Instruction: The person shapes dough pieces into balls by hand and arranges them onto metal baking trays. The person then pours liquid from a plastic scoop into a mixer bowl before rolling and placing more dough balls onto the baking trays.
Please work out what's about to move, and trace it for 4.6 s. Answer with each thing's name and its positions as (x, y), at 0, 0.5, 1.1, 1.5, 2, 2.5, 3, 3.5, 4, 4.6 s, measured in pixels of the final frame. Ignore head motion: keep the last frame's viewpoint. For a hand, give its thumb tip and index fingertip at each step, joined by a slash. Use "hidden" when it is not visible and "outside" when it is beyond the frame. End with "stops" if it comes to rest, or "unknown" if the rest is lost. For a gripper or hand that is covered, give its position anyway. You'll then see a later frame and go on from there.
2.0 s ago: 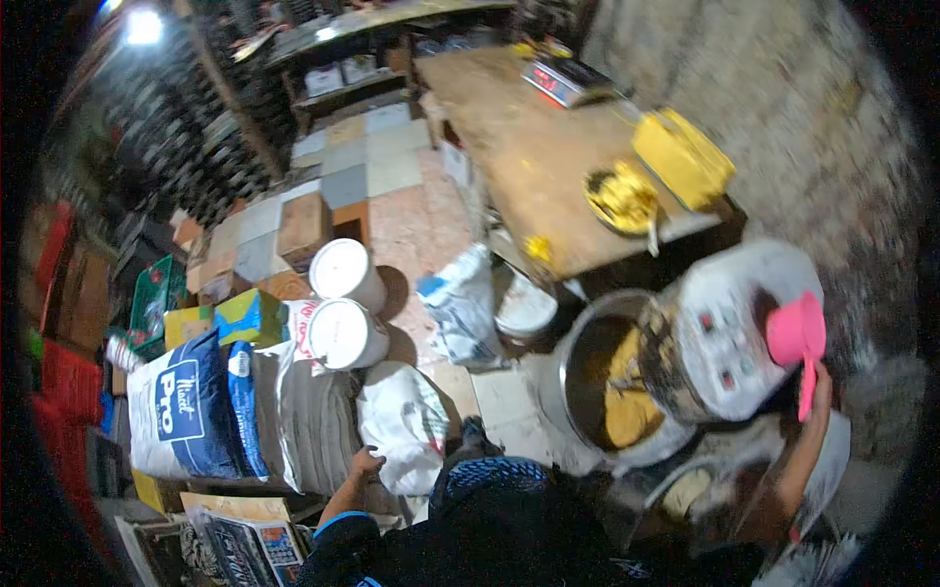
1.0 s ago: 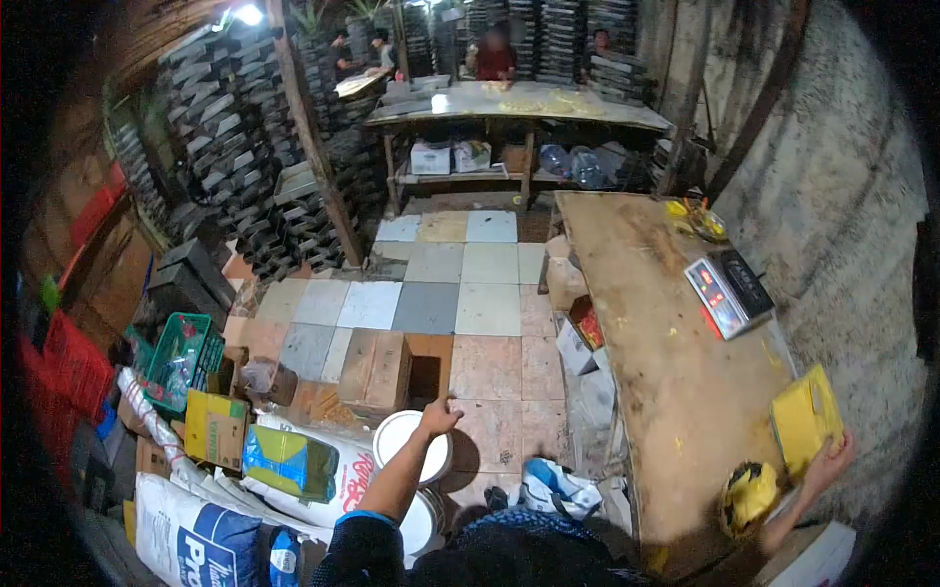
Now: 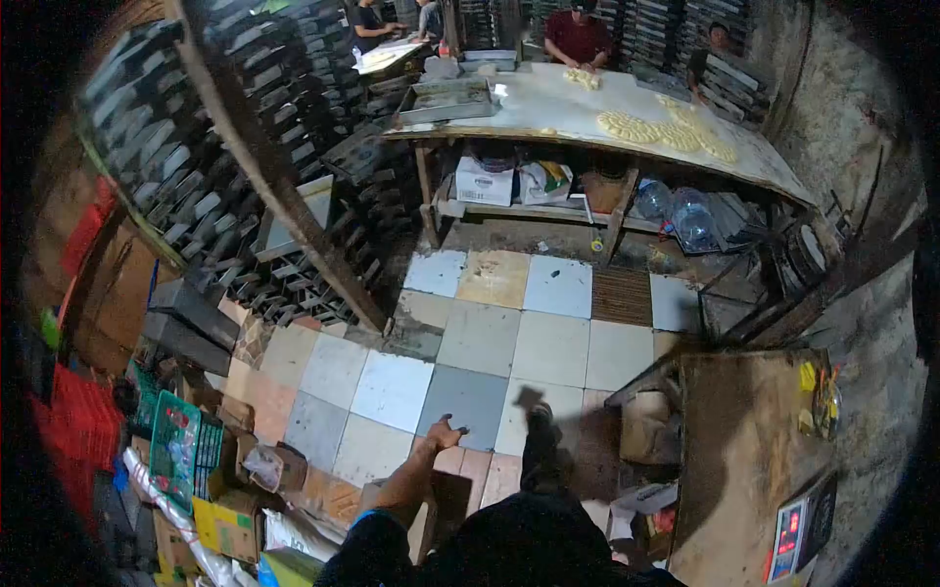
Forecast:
metal baking tray with sesame seeds: (445, 101) (445, 101) (445, 101) (446, 98) (436, 108) (439, 123) (431, 113) stops
plain metal baking tray: (294, 217) (294, 217) (294, 217) (294, 217) (294, 217) (294, 217) (302, 182) (400, 102) (523, 114) (527, 105)
left hand: (463, 424)/(456, 422) (407, 337)/(408, 326) (421, 124)/(414, 115) (432, 108)/(425, 106) (407, 113)/(400, 110) (332, 231)/(334, 236) (311, 190)/(315, 193) (378, 111)/(383, 116) (472, 134)/(474, 137) (500, 125)/(502, 113)
right hand: (605, 535)/(605, 535) (592, 266)/(594, 266) (493, 126)/(496, 118) (482, 103)/(487, 97) (484, 126)/(489, 116) (483, 120)/(490, 119) (472, 115)/(479, 114) (493, 73)/(497, 71) (565, 104)/(565, 110) (556, 132)/(563, 134)

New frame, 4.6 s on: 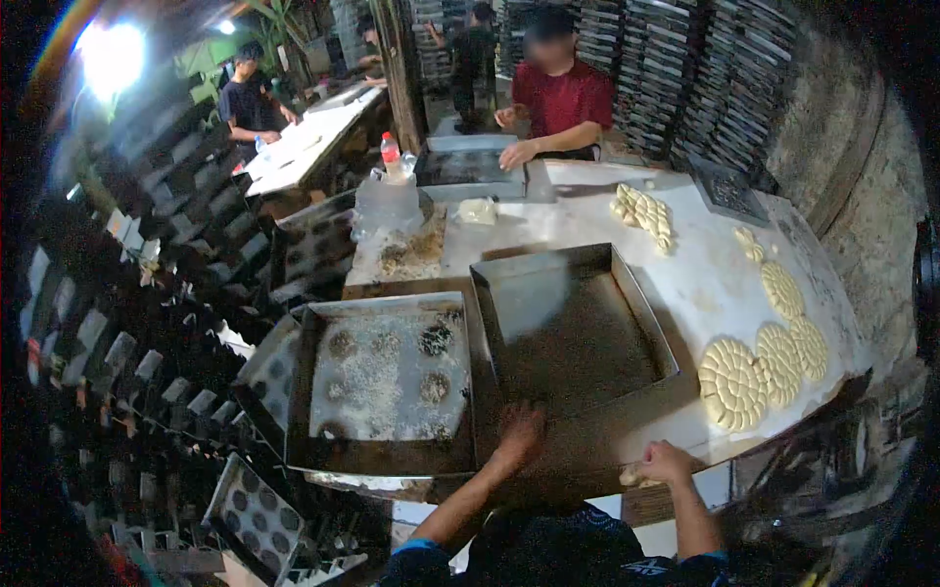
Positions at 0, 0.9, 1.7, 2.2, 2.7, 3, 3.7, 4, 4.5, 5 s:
plain metal baking tray: (573, 330) (544, 303) stops
small irregular dough scrap: (632, 475) (662, 305) stops
small dough ball: hidden hidden hidden (644, 442) (682, 429) hidden hidden hidden (659, 415) hidden
left hand: (533, 425)/(537, 397) (524, 374)/(507, 357) (705, 393)/(695, 396) (632, 438)/(624, 427) (571, 446)/(565, 435) (579, 459)/(581, 441) (560, 402)/(560, 404) (532, 418)/(531, 413) (554, 442)/(547, 424) (543, 432)/(534, 408)
right hand: (640, 456)/(650, 452) (675, 402)/(673, 397) (699, 419)/(686, 407) (645, 445)/(646, 442) (671, 429)/(678, 418) (652, 444)/(653, 437) (648, 390)/(650, 382) (664, 375)/(666, 369) (653, 407)/(653, 407) (584, 451)/(587, 429)

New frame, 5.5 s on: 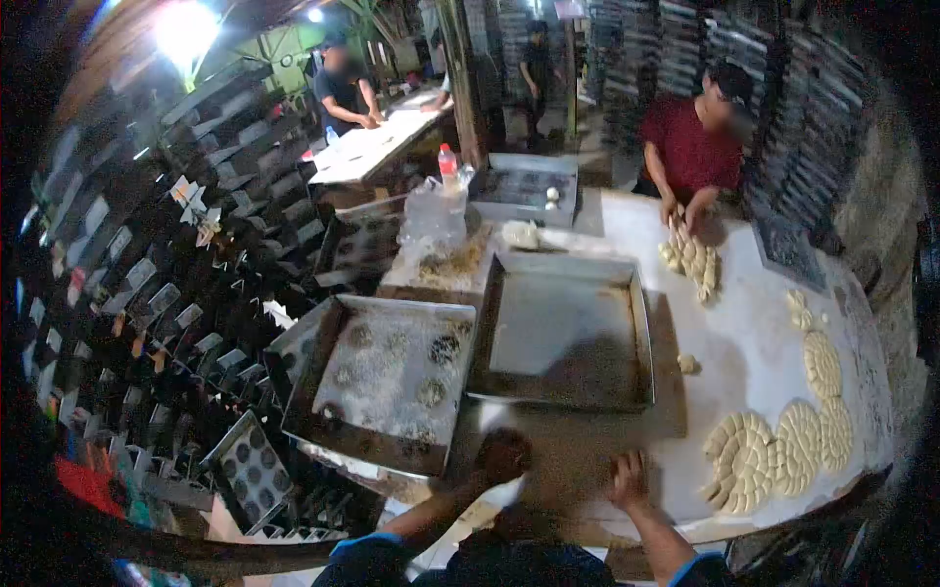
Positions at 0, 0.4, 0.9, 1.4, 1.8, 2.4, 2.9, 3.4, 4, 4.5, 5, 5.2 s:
small dough ball: hidden hidden hidden (596, 476) (587, 480) (592, 479) (595, 478) (588, 469) (468, 445) (391, 419) (505, 369) (502, 368)
left hand: (533, 451)/(533, 436) (516, 445)/(515, 439) (518, 466)/(520, 446) (538, 474)/(544, 448) (540, 473)/(542, 445) (389, 439)/(381, 426) (394, 442)/(388, 430) (555, 486)/(562, 456) (469, 444)/(476, 432) (308, 421)/(300, 412) (337, 423)/(330, 420) (336, 428)/(329, 423)
right hand: (607, 471)/(615, 464) (616, 462)/(623, 447) (624, 475)/(623, 472) (605, 489)/(609, 456) (597, 478)/(597, 463) (585, 459)/(593, 458) (588, 470)/(591, 466) (591, 483)/(600, 450) (473, 454)/(473, 427) (393, 423)/(390, 411) (493, 374)/(501, 356) (501, 374)/(504, 351)

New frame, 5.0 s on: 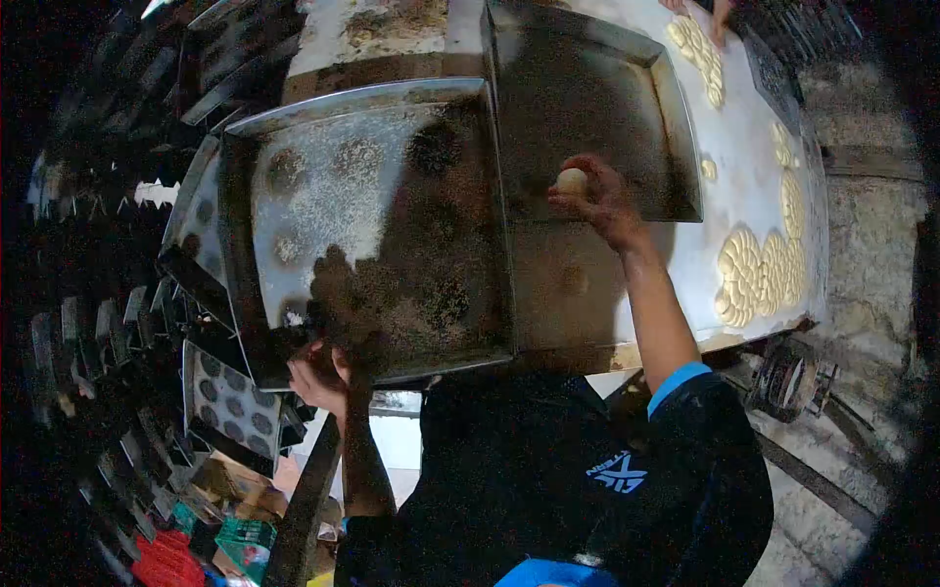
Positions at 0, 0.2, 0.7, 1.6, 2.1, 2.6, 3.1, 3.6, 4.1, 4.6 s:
small dough ball: (571, 183) (538, 170) stops
small dough ball: (573, 279) (573, 279) hidden hidden (634, 287) (637, 294) (415, 302) (508, 230) (533, 110) (534, 109)
left hand: (328, 341)/(314, 341) (330, 349)/(316, 347) (334, 343)/(310, 343) (544, 360)/(530, 360) (592, 332)/(590, 319) (638, 299)/(632, 277) (319, 383)/(298, 380) (326, 347)/(311, 342) (331, 346)/(314, 347) (594, 297)/(604, 255)
right hand: (555, 192)/(558, 162) (537, 179)/(537, 145) (575, 293)/(581, 264) (584, 277)/(588, 258) (631, 303)/(637, 276) (651, 316)/(661, 283) (427, 308)/(403, 294) (516, 249)/(489, 210) (536, 112)/(535, 84) (670, 305)/(678, 292)

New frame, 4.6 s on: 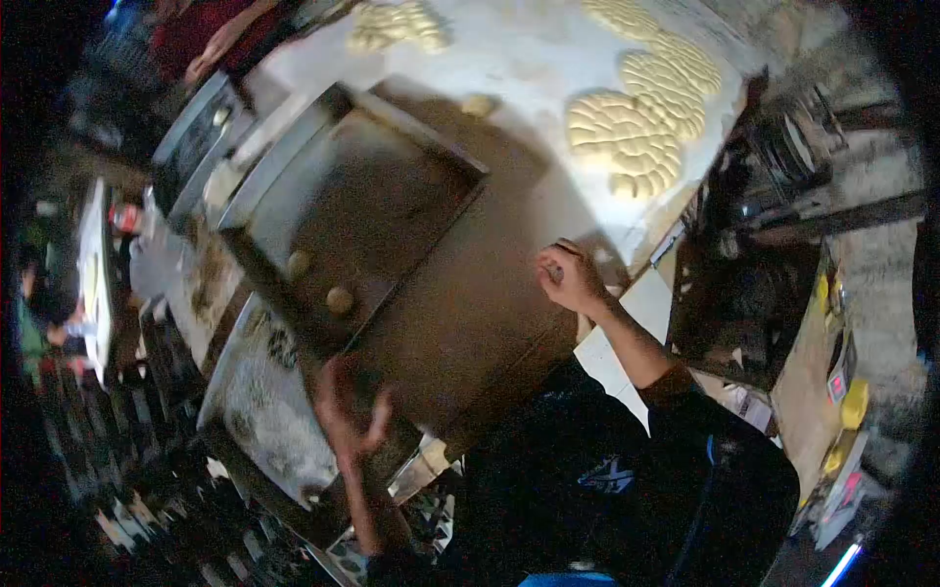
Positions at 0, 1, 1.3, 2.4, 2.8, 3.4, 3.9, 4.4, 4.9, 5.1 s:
small dough ball: hidden hidden (513, 317) hidden hidden hidden (481, 336) (492, 325) (502, 313) (506, 308)
small dough ball: hidden (515, 238) (463, 331) hidden hidden hidden hidden (426, 366) stops
left hand: (383, 391)/(357, 360) (498, 227)/(512, 220) (469, 327)/(491, 316) (481, 295)/(468, 291) (451, 302)/(441, 300) (483, 334)/(472, 320) (441, 385)/(409, 358) (336, 464)/(319, 461) (341, 463)/(327, 459) (338, 472)/(324, 471)
right hand: (545, 268)/(541, 250) (599, 246)/(595, 240) (506, 315)/(515, 292) (534, 239)/(533, 230) (521, 210)/(519, 197) (534, 214)/(529, 205) (479, 339)/(468, 315) (482, 310)/(472, 290) (463, 318)/(454, 296) (486, 312)/(481, 297)

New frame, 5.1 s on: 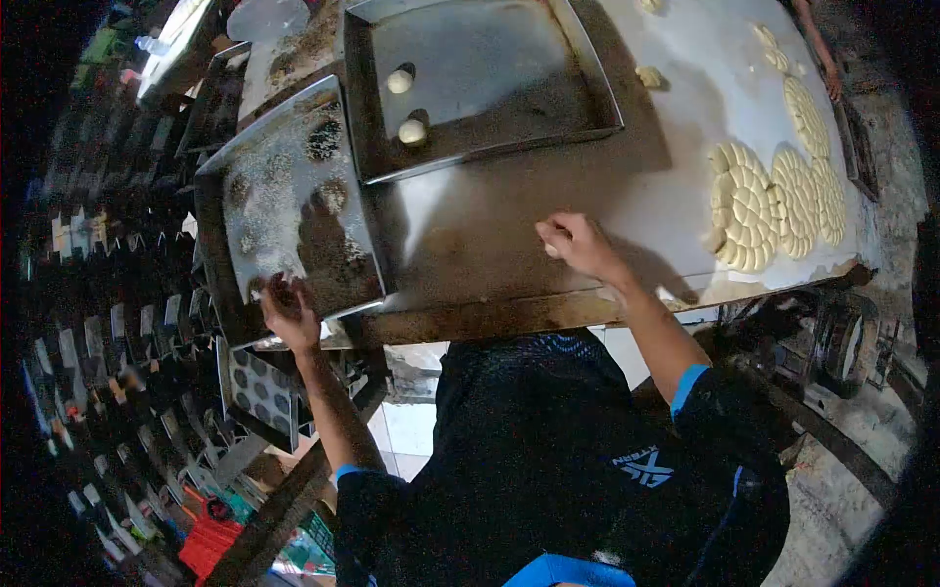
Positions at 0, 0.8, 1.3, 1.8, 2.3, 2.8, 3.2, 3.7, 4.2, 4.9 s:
small dough ball: (554, 247) (535, 223) (295, 239) (295, 174) (471, 61) (459, 64) stops
small dough ball: (448, 247) (448, 247) (448, 247) (448, 247) (448, 247) (447, 242) hidden hidden hidden (405, 249)
left hand: (296, 282)/(283, 272) (530, 234)/(524, 203) (244, 306)/(231, 299) (248, 301)/(238, 302) (264, 308)/(249, 308) (257, 301)/(248, 304) (264, 309)/(250, 303) (297, 342)/(287, 343) (451, 307)/(436, 298) (404, 251)/(391, 230)
right hand: (536, 235)/(540, 222) (554, 235)/(550, 179) (293, 247)/(277, 226) (290, 167)/(288, 155) (462, 68)/(469, 42) (438, 246)/(435, 218) (515, 224)/(524, 201) (508, 229)/(510, 217) (530, 239)/(530, 213) (424, 265)/(393, 226)

